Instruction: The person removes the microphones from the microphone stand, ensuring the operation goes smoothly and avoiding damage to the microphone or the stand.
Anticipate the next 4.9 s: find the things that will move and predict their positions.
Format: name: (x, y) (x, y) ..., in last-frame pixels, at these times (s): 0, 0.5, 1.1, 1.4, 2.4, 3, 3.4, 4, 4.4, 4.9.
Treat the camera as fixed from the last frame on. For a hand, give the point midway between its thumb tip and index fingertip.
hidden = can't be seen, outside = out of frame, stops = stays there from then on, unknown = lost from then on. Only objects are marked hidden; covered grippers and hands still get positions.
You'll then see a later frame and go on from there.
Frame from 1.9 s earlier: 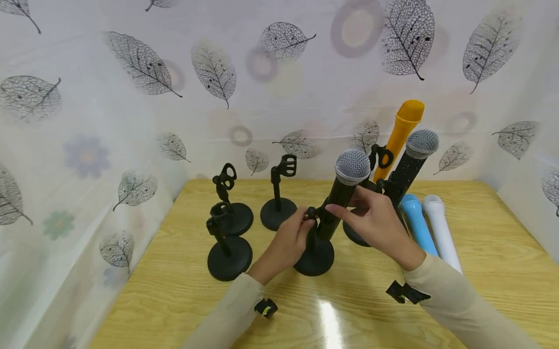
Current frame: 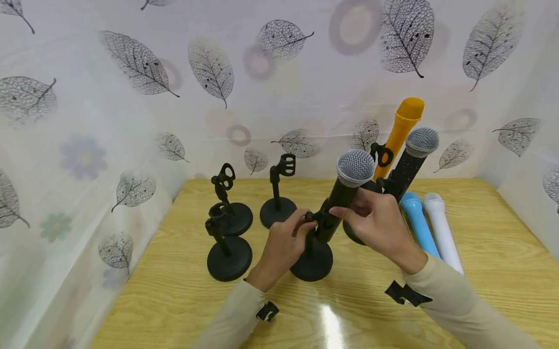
plain black microphone with silver head: (341, 196) (346, 191) (351, 188) (354, 185) (361, 179) (365, 176) (371, 171) (399, 148) (441, 132) (461, 132)
black microphone stand with ring clip: (311, 249) (311, 249) (310, 249) (311, 249) (311, 249) (310, 249) (311, 249) (311, 248) (309, 246) (295, 243)
left hand: (314, 222) (314, 222) (314, 223) (314, 223) (314, 223) (314, 223) (313, 222) (314, 222) (311, 220) (296, 217)
right hand: (335, 209) (337, 203) (341, 199) (343, 197) (350, 191) (353, 189) (359, 185) (381, 164) (412, 150) (438, 149)

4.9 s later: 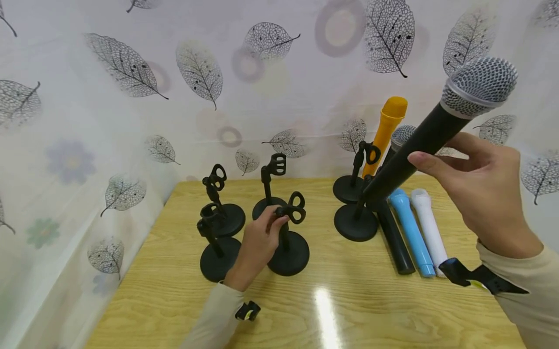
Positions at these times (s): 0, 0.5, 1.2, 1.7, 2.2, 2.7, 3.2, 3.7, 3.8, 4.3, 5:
plain black microphone with silver head: (438, 129) (466, 136) (466, 160) (457, 193) (456, 212) (453, 226) (449, 227) (449, 227) (450, 228) (442, 225) (442, 225)
black microphone stand with ring clip: (286, 240) (276, 239) (270, 238) stops
left hand: (287, 215) (273, 213) (266, 211) (265, 212) (265, 212) (264, 213) (265, 239) (315, 264) (327, 258) (355, 207) (372, 178)
right hand: (419, 145) (452, 147) (471, 158) (468, 180) (464, 200) (457, 214) (453, 219) (452, 219) (452, 219) (457, 212) (429, 189)

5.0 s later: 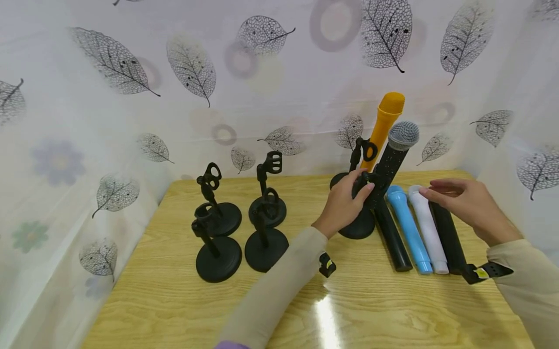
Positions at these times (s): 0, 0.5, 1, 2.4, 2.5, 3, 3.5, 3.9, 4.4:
speckled black microphone with silver head: (390, 163) (389, 163) (386, 168) (371, 189) (369, 190) (357, 196) (352, 200) (353, 201) (357, 202)
black microphone stand with ring clip: (360, 210) (360, 210) (357, 215) (341, 238) (339, 239) (329, 245) (324, 249) stops
left hand: (369, 175) (370, 181) (366, 186) (348, 208) (346, 209) (335, 217) (330, 222) stops
right hand: (426, 187) (411, 176) (403, 173) (367, 187) (365, 189) (354, 198) (346, 206) (348, 209) (354, 206)

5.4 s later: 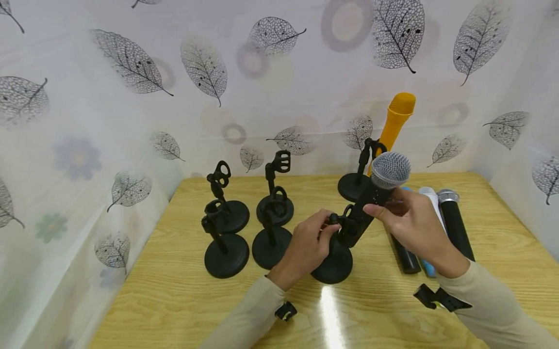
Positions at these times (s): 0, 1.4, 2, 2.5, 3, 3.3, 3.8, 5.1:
speckled black microphone with silver head: (373, 198) (387, 188) (391, 174) (394, 166) (414, 150) hidden (462, 150) (485, 210)
black microphone stand with ring clip: (333, 252) (334, 252) (333, 252) (332, 251) (332, 251) (333, 250) (330, 232) (324, 203)
left hand: (339, 225) (339, 227) (339, 227) (338, 226) (339, 226) (340, 225) (337, 207) (328, 175)
right hand: (368, 202) (382, 189) (392, 181) (399, 176) (421, 162) (463, 145) (472, 146) (497, 190)

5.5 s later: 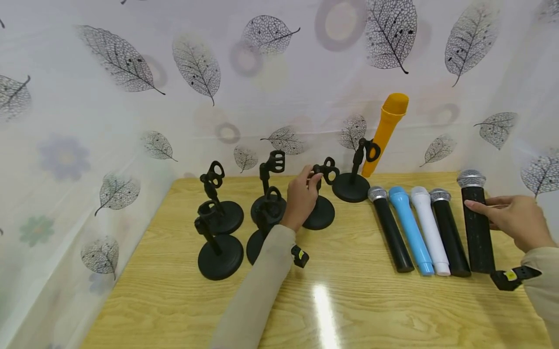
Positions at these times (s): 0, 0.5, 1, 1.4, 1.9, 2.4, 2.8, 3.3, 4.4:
speckled black microphone with silver head: (477, 222) (476, 231) (476, 236) (476, 236) (476, 234) (480, 225) stops
black microphone stand with ring clip: (354, 175) (354, 175) (354, 175) (354, 175) (354, 175) (354, 175) (354, 175) (360, 174) (362, 184)
left hand: (321, 171) (319, 168) (318, 166) (318, 166) (313, 179) (342, 207) (355, 178) (357, 154) (363, 162)
right hand: (483, 203) (478, 214) (475, 220) (475, 220) (477, 219) (484, 209) (469, 199) (426, 197) (401, 198)

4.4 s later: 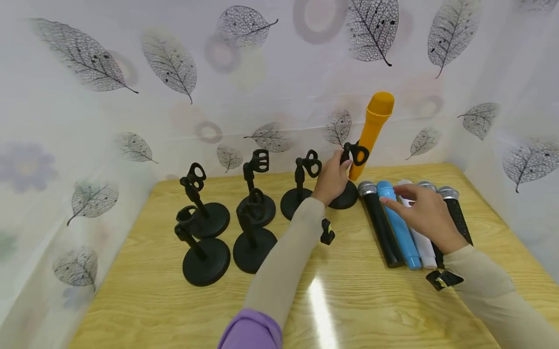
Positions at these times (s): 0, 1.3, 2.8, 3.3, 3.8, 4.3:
orange microphone: (370, 134) (378, 156) (360, 177) (347, 183) (339, 187) (341, 183)
black microphone stand with ring clip: (348, 180) (349, 206) (331, 229) (321, 236) (313, 241) (310, 245)
left hand: (349, 158) (356, 184) (338, 204) (325, 211) (317, 217) (315, 219)
right hand: (387, 195) (380, 176) (353, 185) (342, 193) (334, 198) (334, 194)

